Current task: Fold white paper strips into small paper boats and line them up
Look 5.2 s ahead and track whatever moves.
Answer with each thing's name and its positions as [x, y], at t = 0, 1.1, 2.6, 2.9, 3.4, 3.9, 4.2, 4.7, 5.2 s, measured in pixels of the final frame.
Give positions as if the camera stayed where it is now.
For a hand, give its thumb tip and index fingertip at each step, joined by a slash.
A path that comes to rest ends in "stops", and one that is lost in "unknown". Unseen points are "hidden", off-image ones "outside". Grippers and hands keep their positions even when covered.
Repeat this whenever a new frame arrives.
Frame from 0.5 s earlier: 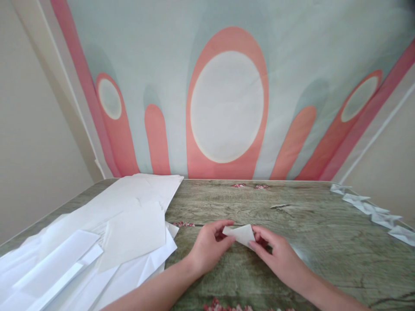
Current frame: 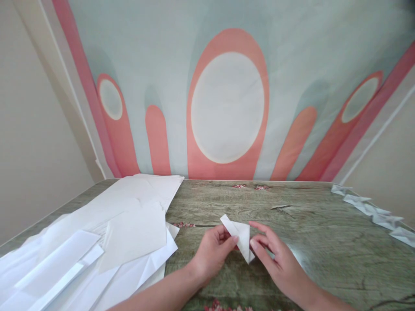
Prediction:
left hand: [243, 239]/[242, 233] [240, 254]/[242, 251] [235, 247]/[232, 246] [236, 246]/[232, 244] [233, 245]/[231, 244] [232, 244]/[230, 240] [231, 244]/[228, 241] [228, 260]/[235, 253] [232, 264]/[235, 249]
right hand: [255, 243]/[250, 224] [251, 249]/[245, 249] [249, 253]/[245, 256] [250, 256]/[242, 253] [249, 258]/[240, 252] [248, 258]/[240, 252] [249, 259]/[240, 253] [249, 260]/[239, 252] [252, 259]/[242, 256]

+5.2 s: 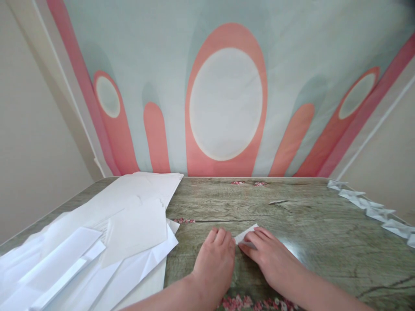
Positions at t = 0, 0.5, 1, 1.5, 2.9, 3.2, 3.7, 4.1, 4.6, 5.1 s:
left hand: [231, 257]/[234, 243] [226, 248]/[230, 239] [236, 242]/[238, 229] [243, 254]/[247, 238] [245, 256]/[249, 240] stops
right hand: [250, 252]/[240, 249] [267, 230]/[253, 228] [264, 237]/[249, 238] [258, 243]/[251, 241] [256, 237]/[254, 241] [255, 236]/[255, 240] [255, 236]/[254, 238] [255, 235]/[253, 231] [254, 233]/[251, 222] [254, 232]/[252, 219]

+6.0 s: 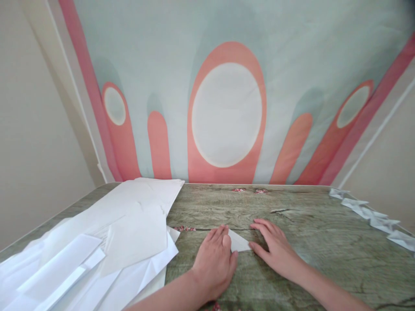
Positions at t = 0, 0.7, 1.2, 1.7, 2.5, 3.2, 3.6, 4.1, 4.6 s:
left hand: [235, 252]/[232, 238] [234, 252]/[236, 231] [231, 251]/[233, 226] [225, 237]/[226, 229] [228, 229]/[225, 224] [230, 228]/[227, 234] [232, 229]/[231, 232] [240, 250]/[233, 225] [244, 248]/[240, 233]
right hand: [254, 242]/[252, 229] [251, 248]/[252, 247] [250, 250]/[251, 248] [250, 250]/[251, 249] [246, 252]/[255, 263] [246, 253]/[260, 267] [247, 254]/[255, 269] [246, 250]/[247, 256] [245, 254]/[244, 256]

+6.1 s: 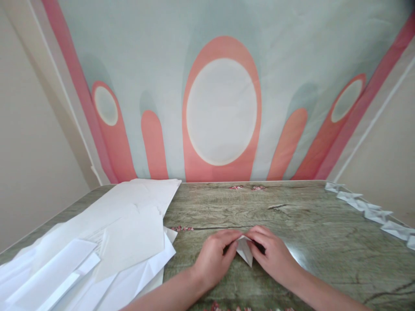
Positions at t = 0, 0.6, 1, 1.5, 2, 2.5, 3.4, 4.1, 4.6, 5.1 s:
small folded white paper: [244, 250] [247, 253] [249, 254] [248, 253] [248, 253] [243, 245] stops
left hand: [237, 244]/[249, 237] [240, 258]/[250, 246] [245, 266]/[251, 249] [246, 266]/[250, 250] [248, 271]/[247, 244] [243, 265]/[243, 238] [251, 276]/[237, 240] [254, 291]/[245, 245] [252, 282]/[245, 242] [250, 281]/[245, 243]
right hand: [251, 243]/[243, 244] [258, 249]/[244, 248] [263, 250]/[243, 246] [253, 240]/[243, 240] [250, 247]/[246, 245] [262, 241]/[244, 238] [255, 245]/[246, 244] [257, 245]/[246, 245] [255, 244]/[246, 245] [251, 240]/[237, 233]

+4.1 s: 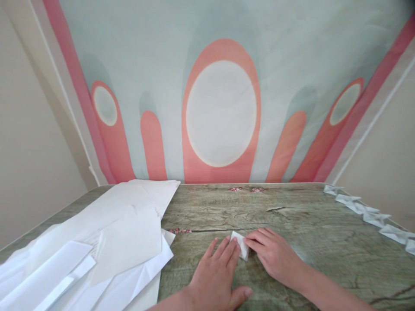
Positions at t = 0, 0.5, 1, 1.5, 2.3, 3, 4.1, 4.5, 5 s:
left hand: [253, 296]/[244, 248] [251, 286]/[244, 245] [249, 286]/[244, 246] [249, 285]/[242, 243] [250, 287]/[246, 247] [249, 285]/[246, 247] [250, 288]/[250, 253] [250, 293]/[250, 252] [250, 297]/[250, 253]
right hand: [256, 248]/[245, 248] [254, 248]/[245, 249] [250, 244]/[236, 236] [250, 245]/[238, 237] [246, 238]/[237, 233] [248, 238]/[237, 233] [249, 238]/[238, 232] [251, 244]/[242, 243] [254, 244]/[238, 234]

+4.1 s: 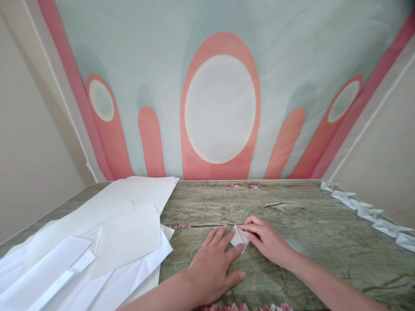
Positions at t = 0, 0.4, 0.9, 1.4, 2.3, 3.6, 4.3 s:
left hand: [247, 280]/[247, 247] [247, 284]/[247, 246] [247, 288]/[247, 247] [247, 284]/[240, 239] [232, 248]/[235, 246] [227, 234]/[225, 238] [226, 236]/[226, 232]
right hand: [246, 233]/[235, 227] [248, 238]/[239, 237] [251, 238]/[236, 229] [249, 236]/[237, 228] [252, 244]/[249, 248] [249, 236]/[250, 242] [246, 233]/[250, 238]

